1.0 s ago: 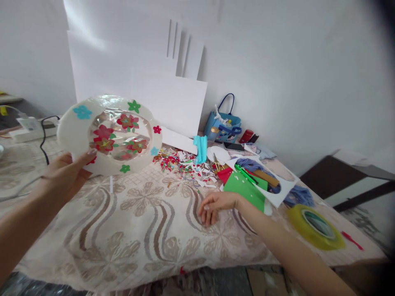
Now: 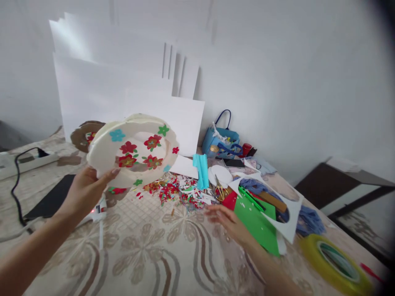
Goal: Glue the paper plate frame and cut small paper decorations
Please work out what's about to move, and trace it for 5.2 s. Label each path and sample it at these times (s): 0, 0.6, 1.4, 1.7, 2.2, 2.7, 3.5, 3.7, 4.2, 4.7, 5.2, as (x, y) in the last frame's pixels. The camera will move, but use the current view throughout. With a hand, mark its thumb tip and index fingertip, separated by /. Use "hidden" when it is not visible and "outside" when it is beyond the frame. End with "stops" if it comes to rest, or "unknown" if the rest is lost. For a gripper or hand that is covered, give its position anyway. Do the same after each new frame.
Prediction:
white paper plate frame with red, green and blue flowers: (134, 151) (174, 150) (168, 156) stops
left hand: (122, 171)/(119, 168) (159, 161)/(166, 152) (152, 169)/(157, 154) (153, 194)/(157, 183) (158, 177)/(155, 180) unknown
right hand: (218, 220)/(209, 220) (199, 239)/(191, 237) (183, 240)/(174, 240) (193, 221)/(186, 213) (191, 216)/(184, 212) (173, 186)/(169, 176) (170, 171)/(165, 163) stops

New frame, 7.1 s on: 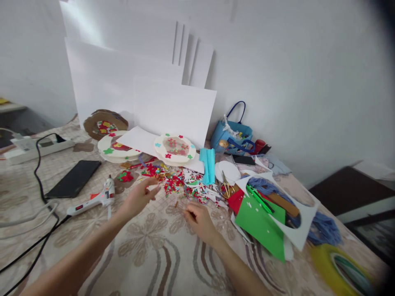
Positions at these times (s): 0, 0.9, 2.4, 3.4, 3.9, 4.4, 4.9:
white paper plate frame with red, green and blue flowers: (175, 149) (175, 149) (172, 148) (194, 160) (196, 162) stops
gold-handled scissors: (226, 187) (226, 187) (237, 178) (204, 218) (206, 214) (206, 214) (202, 218)
left hand: (162, 188)/(160, 184) (158, 150)/(159, 155) (163, 153)/(162, 153) (176, 165)/(180, 167) (180, 168)/(184, 169) stops
right hand: (183, 211)/(191, 221) (176, 236)/(177, 236) (235, 179)/(238, 177) (196, 224)/(207, 225) (198, 214)/(208, 222) (197, 215)/(208, 222) (198, 222)/(207, 227)

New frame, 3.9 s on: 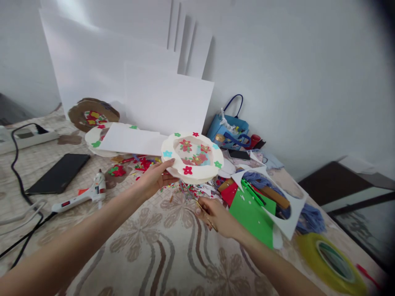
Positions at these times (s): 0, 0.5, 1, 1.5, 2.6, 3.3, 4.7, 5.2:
white paper plate frame with red, green and blue flowers: (192, 156) (194, 157) (193, 157) (185, 149) (196, 152) (192, 151) (189, 148) (181, 148)
gold-handled scissors: (201, 209) (202, 209) (197, 212) (208, 207) (229, 183) stops
left hand: (175, 162)/(179, 163) (176, 163)/(179, 164) (176, 163)/(178, 164) (169, 159)/(173, 159) (185, 168)/(188, 166) (180, 166)/(184, 164) (183, 167)/(183, 173) (175, 166)/(176, 166)
right hand: (193, 208)/(203, 216) (193, 209)/(203, 216) (193, 216)/(202, 220) (203, 210)/(212, 212) (200, 182)/(203, 179) (213, 186)/(214, 182) (185, 179)/(185, 188) (204, 203)/(206, 206)

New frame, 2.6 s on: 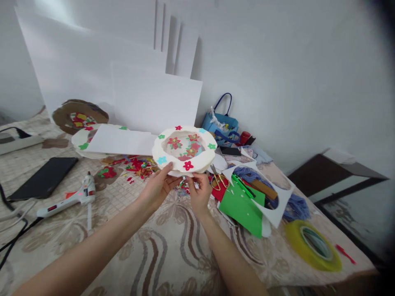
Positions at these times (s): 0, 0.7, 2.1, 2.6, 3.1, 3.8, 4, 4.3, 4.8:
white paper plate frame with red, green and blue flowers: (185, 150) (180, 149) (177, 146) (170, 146) (179, 147) (186, 151) (189, 153) (190, 154) (191, 156)
gold-handled scissors: (217, 178) (217, 178) (217, 178) (217, 178) (217, 176) (214, 217) (210, 219) (210, 211) (211, 208)
left hand: (174, 165)/(177, 163) (169, 164)/(173, 162) (172, 165)/(172, 171) (164, 164)/(166, 164) (170, 167)/(171, 164) (171, 164)/(174, 164) (172, 166)/(176, 165) (174, 167)/(177, 165) (175, 168)/(178, 166)
right hand: (189, 178)/(192, 175) (201, 181)/(203, 178) (174, 176)/(175, 185) (195, 198)/(197, 202) (218, 184)/(221, 183) (211, 229)/(217, 226) (206, 228)/(219, 226) (203, 217)/(219, 218) (203, 214)/(219, 215)

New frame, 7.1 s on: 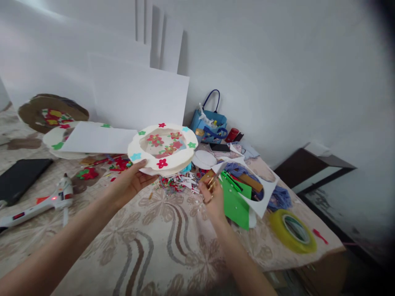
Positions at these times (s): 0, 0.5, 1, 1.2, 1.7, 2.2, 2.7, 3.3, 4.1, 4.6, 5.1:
white paper plate frame with red, green and blue flowers: (163, 148) (162, 148) (166, 150) (162, 150) (167, 156) (166, 158) (163, 160) (148, 146) (152, 132) (171, 145) (186, 157)
gold-handled scissors: (211, 183) (185, 219) stops
left hand: (148, 163)/(153, 161) (147, 163)/(152, 161) (149, 167)/(154, 163) (146, 166)/(151, 163) (148, 170)/(152, 167) (146, 172)/(149, 168) (141, 174)/(145, 170) (126, 160)/(132, 156) (136, 146)/(140, 146) (154, 158)/(158, 156) (166, 165)/(170, 166)
right hand: (199, 184)/(204, 186) (190, 214)/(188, 212) (198, 173)/(194, 182) (220, 168)/(214, 181) (205, 157)/(198, 167) (209, 157)/(205, 167) (227, 159)/(222, 164) (215, 173)/(213, 183) (200, 192)/(198, 193) (199, 188)/(197, 189) (208, 168)/(202, 168)

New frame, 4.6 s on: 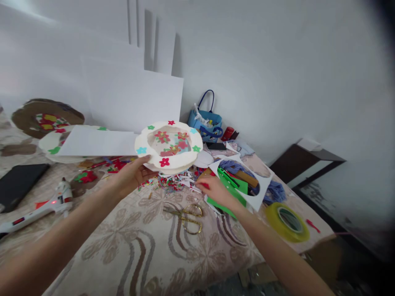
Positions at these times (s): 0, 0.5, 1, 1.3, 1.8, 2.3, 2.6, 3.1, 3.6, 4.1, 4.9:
white paper plate frame with red, green and blue flowers: (169, 146) (183, 156) (187, 157) (188, 160) (191, 162) (183, 169) (174, 165) (173, 161) (181, 164) stops
left hand: (152, 158)/(156, 156) (164, 164)/(168, 165) (163, 173)/(163, 178) (154, 171)/(150, 179) (156, 163)/(157, 168) (153, 153)/(158, 163) (154, 164)/(156, 162) (154, 162)/(155, 161) (158, 164)/(162, 163) stops
right hand: (196, 185)/(195, 186) (204, 165)/(199, 166) (207, 167)/(202, 166) (208, 169)/(203, 169) (210, 171)/(205, 170) (208, 171)/(204, 171) (206, 177)/(196, 187) (197, 224)/(193, 219) (190, 228)/(197, 220) (180, 221)/(196, 218) (182, 228)/(190, 223)

